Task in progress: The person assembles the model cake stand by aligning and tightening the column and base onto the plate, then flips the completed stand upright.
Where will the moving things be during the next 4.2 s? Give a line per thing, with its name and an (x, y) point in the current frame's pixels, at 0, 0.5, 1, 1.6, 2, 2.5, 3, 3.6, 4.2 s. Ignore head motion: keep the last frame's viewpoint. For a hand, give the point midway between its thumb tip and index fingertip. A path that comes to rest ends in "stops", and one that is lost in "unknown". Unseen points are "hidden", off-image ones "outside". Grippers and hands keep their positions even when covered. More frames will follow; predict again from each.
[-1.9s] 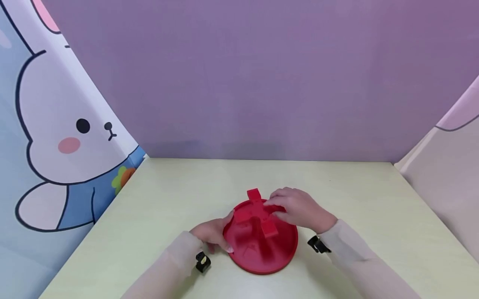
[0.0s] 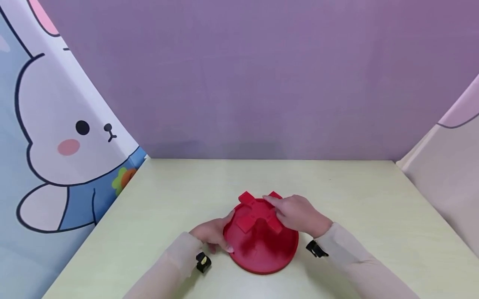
left hand: (233, 232) (234, 231) (234, 231) (235, 225) (229, 220) (230, 224) (234, 227) (233, 227) (228, 225)
right hand: (267, 208) (269, 210) (267, 209) (283, 198) (293, 203) (292, 224) (289, 231) stops

